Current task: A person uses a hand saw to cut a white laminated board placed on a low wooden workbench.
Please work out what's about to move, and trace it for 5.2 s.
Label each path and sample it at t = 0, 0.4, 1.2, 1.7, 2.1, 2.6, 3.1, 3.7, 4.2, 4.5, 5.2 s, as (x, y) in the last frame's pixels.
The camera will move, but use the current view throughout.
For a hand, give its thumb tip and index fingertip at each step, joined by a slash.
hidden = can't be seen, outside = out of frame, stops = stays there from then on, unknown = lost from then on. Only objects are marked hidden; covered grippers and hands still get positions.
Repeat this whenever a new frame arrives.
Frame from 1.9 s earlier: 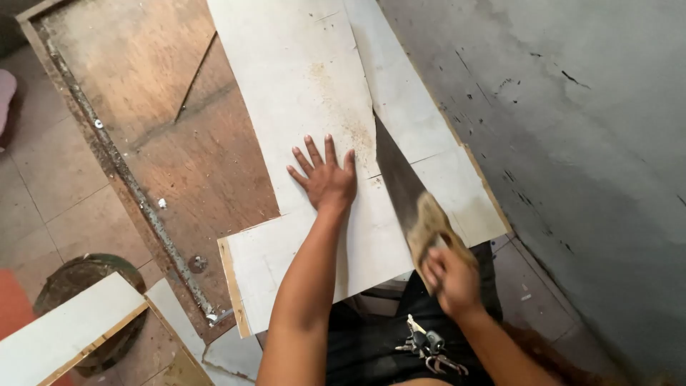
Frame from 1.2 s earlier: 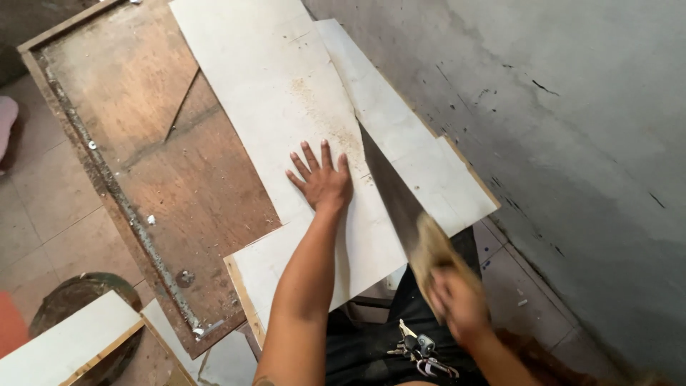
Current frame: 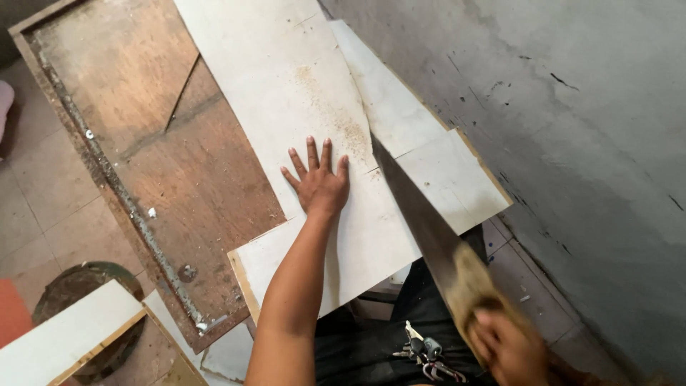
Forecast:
hand saw with wooden handle: (442, 247) (386, 143) (394, 163) (438, 217) (430, 215) (412, 197) (424, 237) (390, 158) (415, 205) (393, 155) (386, 136)
right hand: (484, 317)/(483, 320) (396, 162)/(399, 167) (427, 166)/(422, 195) (506, 249)/(499, 266) (492, 253)/(483, 284) (459, 221)/(451, 252) (487, 292)/(472, 345) (428, 176)/(421, 190) (462, 247)/(441, 237) (433, 189)/(424, 198) (408, 171)/(417, 189)

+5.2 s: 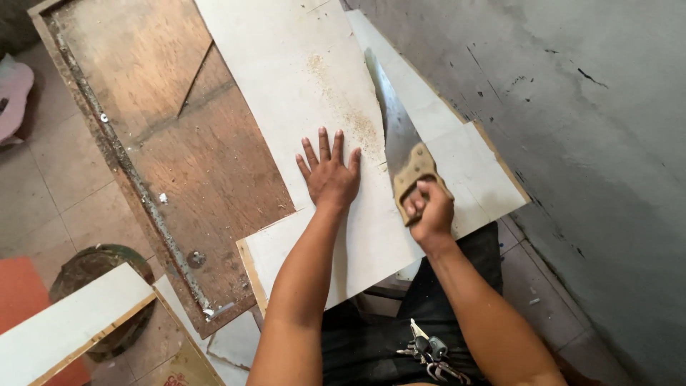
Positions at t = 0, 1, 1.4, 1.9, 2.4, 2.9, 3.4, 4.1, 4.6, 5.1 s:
hand saw with wooden handle: (402, 139) (440, 224) (411, 169) (420, 188) (441, 226) (402, 148) (413, 177) (435, 215) (418, 174) (443, 174)
right hand: (423, 177)/(432, 196) (479, 279)/(465, 277) (428, 186)/(427, 212) (446, 208)/(448, 251) (478, 282)/(468, 288) (419, 156)/(414, 192) (438, 206)/(437, 235) (476, 255)/(456, 253) (450, 185)/(444, 228) (491, 217)/(484, 232)

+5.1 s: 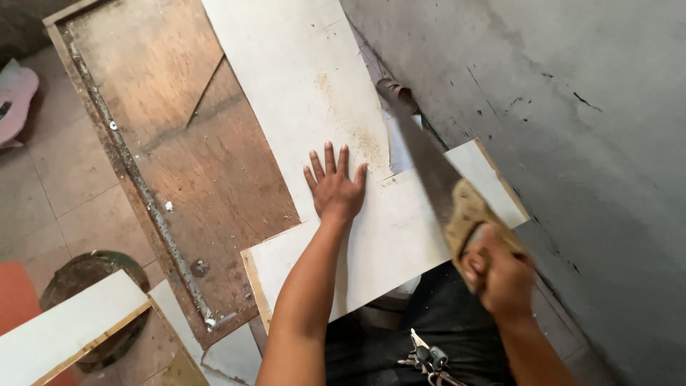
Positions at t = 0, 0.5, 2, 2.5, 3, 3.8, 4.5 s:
hand saw with wooden handle: (443, 188) (557, 270) (552, 290) (553, 281) (440, 228) (451, 176) (388, 220)
white T-shaped laminated board: (331, 144) (323, 150) hidden (334, 104) (335, 136) (351, 146) (363, 154)
left hand: (365, 166)/(342, 147) (381, 179)/(385, 168) unknown
right hand: (490, 230)/(482, 245) (574, 355)/(587, 325) (576, 356)/(567, 329) (577, 329)/(551, 326) (508, 311)/(496, 274) (454, 216)/(466, 188) (422, 285)/(422, 259)

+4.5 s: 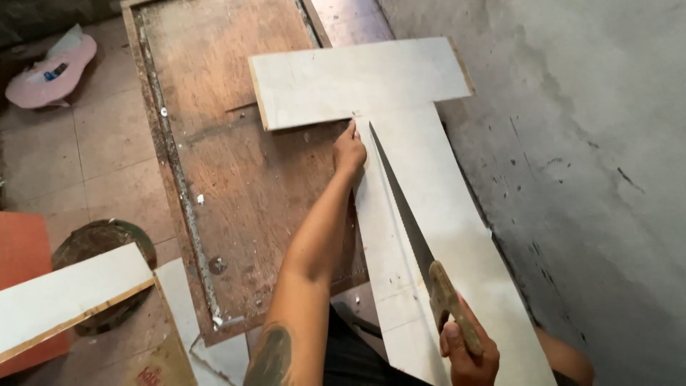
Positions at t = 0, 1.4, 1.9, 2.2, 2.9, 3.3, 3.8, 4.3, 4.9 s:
hand saw with wooden handle: (426, 255) (411, 278) (413, 268) (413, 266) (415, 271) (413, 263) (417, 278) (407, 263) (409, 254)
left hand: (357, 136)/(355, 126) (366, 144)/(361, 135) (367, 144)/(363, 133) (368, 144)/(363, 133) (370, 146)/(364, 135) (369, 147)/(364, 136) (370, 148)/(365, 138) (369, 146)/(364, 136) (372, 158)/(355, 143)
right hand: (450, 328)/(452, 300) (423, 346)/(430, 320) (432, 345)/(437, 321) (428, 340)/(434, 317) (432, 345)/(438, 321) (433, 344)/(439, 319) (430, 351)/(433, 325) (421, 337)/(428, 311) (428, 325)/(434, 303)

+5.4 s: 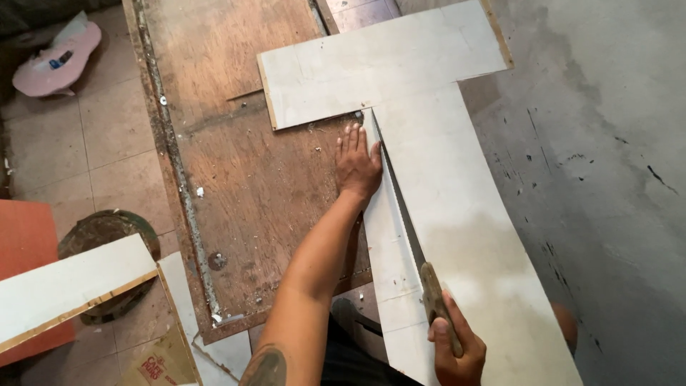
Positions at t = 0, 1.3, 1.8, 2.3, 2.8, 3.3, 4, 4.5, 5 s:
hand saw with wooden handle: (418, 249) (421, 261) (418, 258) (424, 262) (418, 260) (426, 267) (425, 270) (423, 246) (426, 267)
right hand: (439, 324)/(443, 299) (441, 342)/(445, 318) (440, 338)/(444, 312) (446, 336)/(450, 312) (440, 339)/(445, 314) (446, 341)/(451, 316) (442, 342)/(446, 317) (447, 319)/(450, 293) (446, 333)/(448, 309)

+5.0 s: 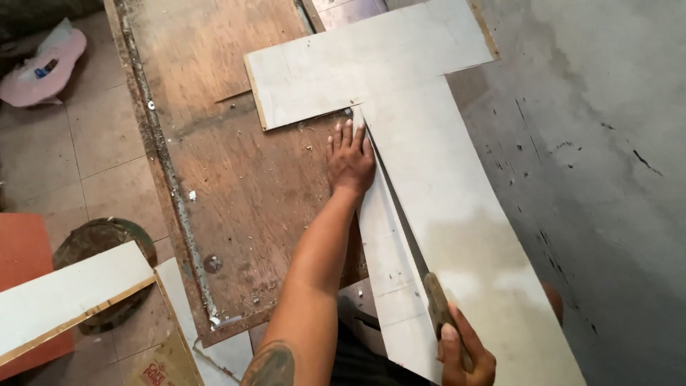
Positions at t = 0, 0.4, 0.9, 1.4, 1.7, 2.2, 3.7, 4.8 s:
hand saw with wooden handle: (422, 266) (418, 248) (425, 269) (413, 248) (422, 256) (422, 257) (432, 275) (419, 243)
right hand: (445, 331)/(447, 307) (445, 324)/(448, 299) (448, 336)/(450, 311) (438, 318)/(441, 292) (451, 330)/(453, 306) (446, 327)/(449, 303) (459, 342)/(461, 319) (450, 318)/(454, 291)

